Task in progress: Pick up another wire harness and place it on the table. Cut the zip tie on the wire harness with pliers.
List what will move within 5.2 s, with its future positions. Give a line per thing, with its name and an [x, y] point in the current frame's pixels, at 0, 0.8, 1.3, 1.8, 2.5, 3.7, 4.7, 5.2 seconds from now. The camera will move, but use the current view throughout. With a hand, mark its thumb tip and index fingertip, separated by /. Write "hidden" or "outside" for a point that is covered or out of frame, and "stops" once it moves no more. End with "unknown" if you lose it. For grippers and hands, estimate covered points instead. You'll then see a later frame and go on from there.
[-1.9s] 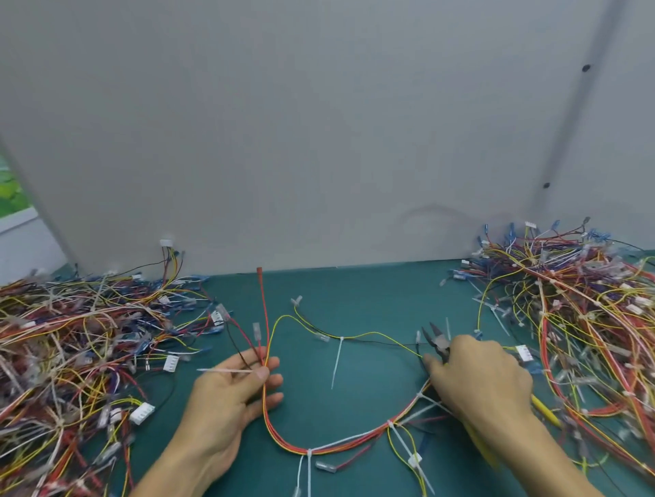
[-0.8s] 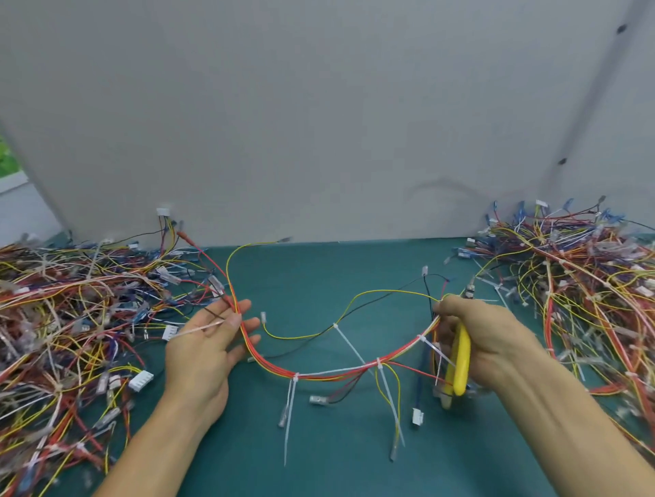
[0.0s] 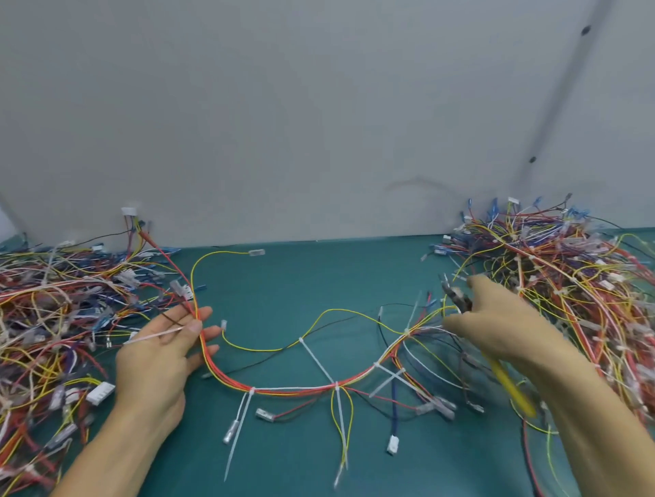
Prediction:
multicolored wire harness: [327, 386] [320, 383] [310, 400] [319, 409] [339, 403] [374, 405] [326, 409] [326, 409]
yellow-handled cutting pliers: [481, 338] [428, 324] [430, 333] [452, 323] [415, 315] [453, 369] [468, 352] [368, 329]
left hand: [199, 319]/[199, 302] [182, 317]/[184, 303] [179, 321]/[178, 306] [192, 357]/[178, 343] [351, 353]/[360, 339] [410, 345]/[413, 349] [352, 314]/[356, 306] [299, 353]/[308, 331]
right hand: [444, 318]/[464, 310] [412, 340]/[423, 326] [420, 359]/[416, 343] [419, 329]/[437, 310] [376, 341]/[408, 306] [439, 379]/[442, 352] [445, 361]/[453, 336] [347, 337]/[362, 327]

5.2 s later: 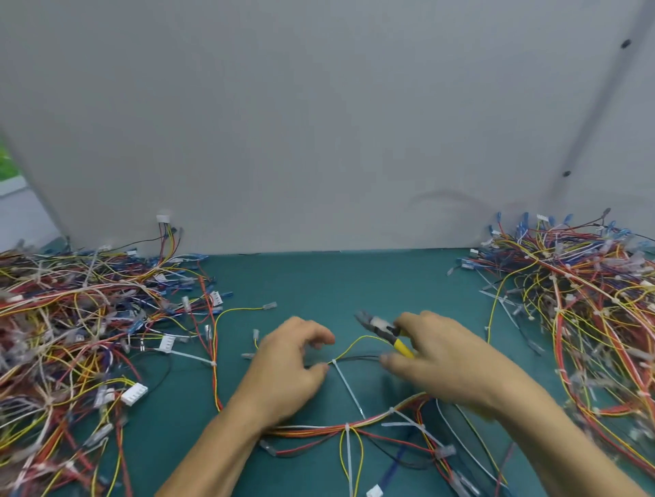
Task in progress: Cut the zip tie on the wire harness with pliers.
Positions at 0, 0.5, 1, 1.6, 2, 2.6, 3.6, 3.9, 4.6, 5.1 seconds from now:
multicolored wire harness: [347, 426] [346, 429] [345, 429] [346, 429] [347, 429] [346, 428] [387, 417] [402, 411] [378, 421] [375, 423]
yellow-handled cutting pliers: [397, 343] [389, 340] [376, 354] [372, 361] [371, 366] [371, 367] [446, 369] [452, 396] [447, 416] [442, 416]
left hand: [325, 365]/[335, 342] [337, 353]/[336, 357] [321, 336]/[327, 345] [324, 336]/[326, 347] [326, 337]/[325, 348] [327, 339]/[326, 350] [371, 416]/[366, 402] [400, 426]/[411, 406] [388, 390]/[383, 395] [388, 390]/[389, 397]
right hand: [375, 350]/[390, 341] [393, 360]/[387, 339] [390, 357]/[375, 340] [389, 362]/[378, 352] [390, 369]/[385, 364] [392, 367]/[391, 366] [448, 383]/[434, 350] [458, 407]/[441, 376] [462, 424]/[450, 405] [458, 418]/[438, 397]

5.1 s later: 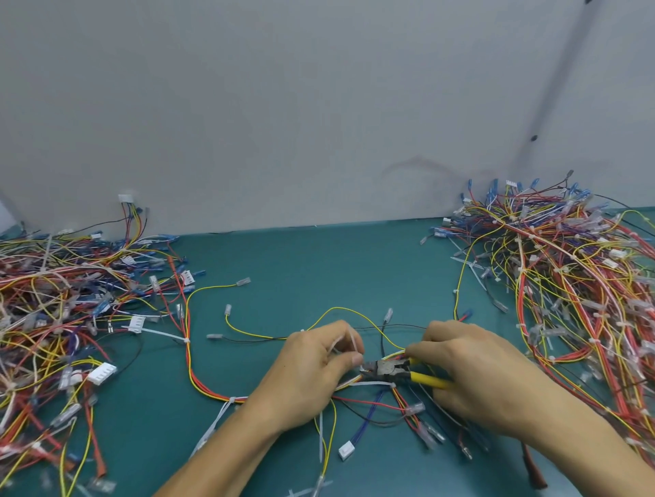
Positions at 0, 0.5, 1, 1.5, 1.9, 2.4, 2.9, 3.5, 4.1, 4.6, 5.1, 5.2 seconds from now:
multicolored wire harness: [346, 383] [346, 384] [334, 389] [388, 368] [391, 368] [390, 364] [332, 396] [332, 396] [337, 394] [325, 396] stops
yellow-handled cutting pliers: [410, 373] [409, 372] [430, 358] [453, 421] [447, 417] [440, 414] [442, 412] [383, 355] [356, 367] [378, 361] [382, 392] [378, 391]
bunch of white zip tie tails: hidden hidden hidden [357, 374] [359, 375] [361, 374] hidden hidden [313, 383] [295, 357] stops
left hand: [359, 352]/[358, 358] [361, 345]/[355, 361] [332, 347]/[346, 351] [383, 401]/[397, 376] [389, 392]/[399, 382] [386, 389]/[390, 389] [371, 359]/[367, 367] [296, 362]/[303, 358] [341, 400]/[340, 387] [324, 370]/[321, 378] [327, 368]/[325, 372] [327, 369]/[326, 374]
right hand: [425, 374]/[407, 356] [418, 372]/[408, 359] [431, 360]/[432, 346] [508, 484]/[492, 434] [496, 412]/[482, 411] [491, 404]/[476, 411] [492, 430]/[483, 434] [390, 356]/[397, 349] [363, 381]/[350, 360] [387, 378]/[372, 355] [402, 393]/[388, 374] [399, 395]/[389, 382]

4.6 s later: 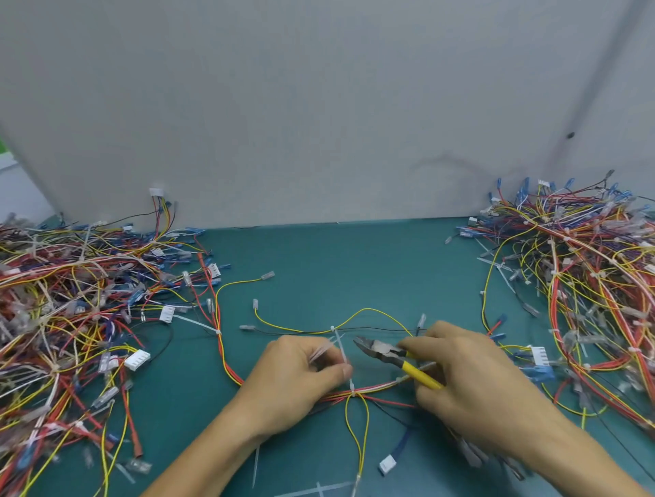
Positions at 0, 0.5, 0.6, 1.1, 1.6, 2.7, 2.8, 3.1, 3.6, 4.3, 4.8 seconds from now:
multicolored wire harness: [352, 392] [351, 394] [351, 394] [350, 395] [351, 395] [364, 388] [364, 388] [364, 388] [327, 390] [343, 384] [342, 388]
yellow-handled cutting pliers: [404, 361] [409, 391] [404, 391] [402, 392] [402, 393] [414, 383] [421, 380] [415, 351] [334, 369] [354, 365] [351, 378]
bunch of white zip tie tails: [321, 353] [320, 352] [320, 352] [320, 352] [320, 352] [266, 308] [254, 303] [225, 304] [238, 325] [274, 365] [272, 351]
left hand: [350, 367]/[347, 375] [353, 365]/[351, 369] [354, 367]/[352, 371] [353, 369]/[353, 373] [354, 367]/[354, 371] [293, 318]/[293, 309] [272, 320]/[277, 311] [232, 345]/[233, 334] [271, 331]/[267, 339] [300, 379]/[301, 373] [293, 359]/[296, 363]
right hand: [414, 378]/[399, 355] [430, 394]/[415, 374] [426, 396]/[416, 382] [420, 396]/[413, 386] [421, 392]/[411, 378] [435, 381]/[421, 363] [437, 377]/[421, 358] [418, 362]/[404, 328] [332, 382]/[332, 357] [352, 370]/[351, 355] [356, 378]/[353, 360]

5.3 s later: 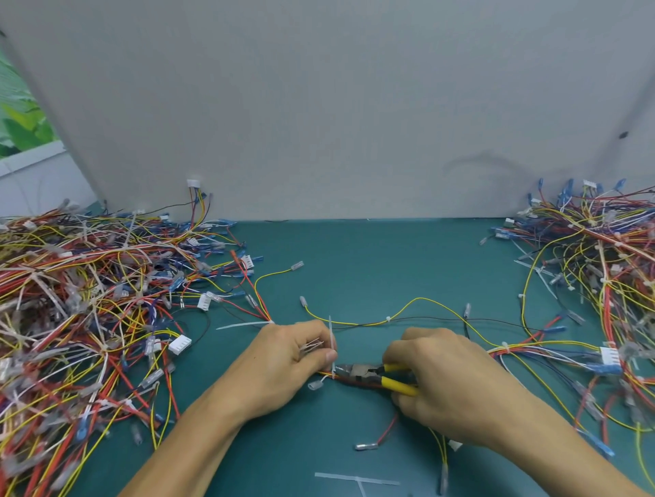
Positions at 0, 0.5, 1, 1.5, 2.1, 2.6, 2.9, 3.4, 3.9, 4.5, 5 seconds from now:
multicolored wire harness: [379, 387] [379, 388] [380, 391] [380, 392] [372, 384] [373, 385] [373, 385] [341, 397] [441, 386] [433, 389] [418, 392]
yellow-handled cutting pliers: [382, 377] [377, 378] [377, 380] [377, 384] [383, 349] [381, 352] [379, 346] [336, 349] [307, 362] [299, 360] [295, 362]
bunch of white zip tie tails: [312, 345] [312, 345] [311, 346] [310, 338] [277, 306] [222, 288] [234, 298] [251, 314] [246, 317] stops
left hand: [333, 350]/[329, 360] [332, 351]/[328, 362] [333, 352]/[327, 362] [332, 342]/[327, 351] [288, 321]/[301, 310] [248, 271]/[258, 268] [221, 294]/[225, 288] [268, 321]/[274, 330] [275, 324]/[269, 331] stops
right hand: [383, 378]/[382, 359] [383, 379]/[388, 364] [382, 380]/[391, 373] [390, 385]/[390, 373] [373, 368]/[400, 362] [378, 376]/[385, 344] [374, 363]/[379, 336] [333, 363]/[343, 340] [311, 376]/[336, 369] [304, 370]/[325, 365] [300, 363]/[309, 360]

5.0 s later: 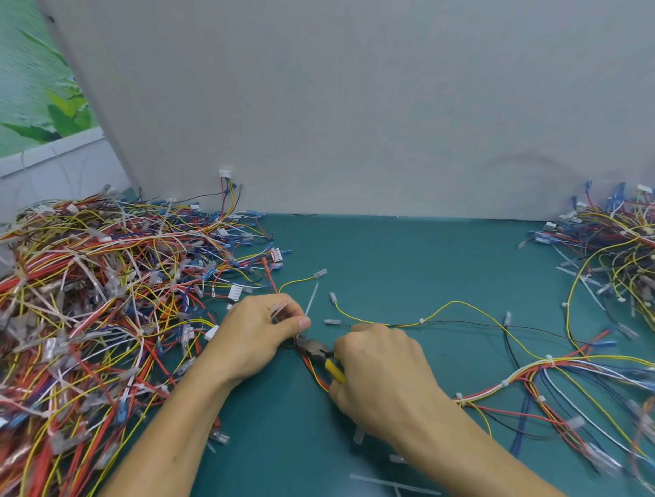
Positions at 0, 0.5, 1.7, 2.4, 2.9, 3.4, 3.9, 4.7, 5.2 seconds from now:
multicolored wire harness: [458, 400] [464, 400] [453, 401] [447, 390] [420, 267] [425, 197] [426, 153] [418, 250] [425, 240]
yellow-handled cutting pliers: [329, 360] [330, 365] [548, 336] [553, 344] [613, 224] [553, 265] [549, 286] [563, 299] [561, 278]
bunch of white zip tie tails: [278, 312] [278, 313] [427, 492] hidden hidden hidden hidden hidden hidden
left hand: [307, 318]/[301, 326] [307, 321]/[301, 328] [445, 481]/[438, 467] [303, 318]/[301, 334] [286, 215]/[279, 190] [317, 227]/[311, 208] [323, 211]/[343, 213] [286, 225]/[292, 226] [290, 227]/[297, 231]
right hand: [333, 361]/[344, 359] [334, 364]/[359, 365] [523, 350]/[548, 352] [544, 347]/[547, 344] [540, 217]/[566, 221] [496, 242]/[510, 239] [499, 231]/[474, 240] [531, 230]/[539, 243] [540, 249]/[554, 239]

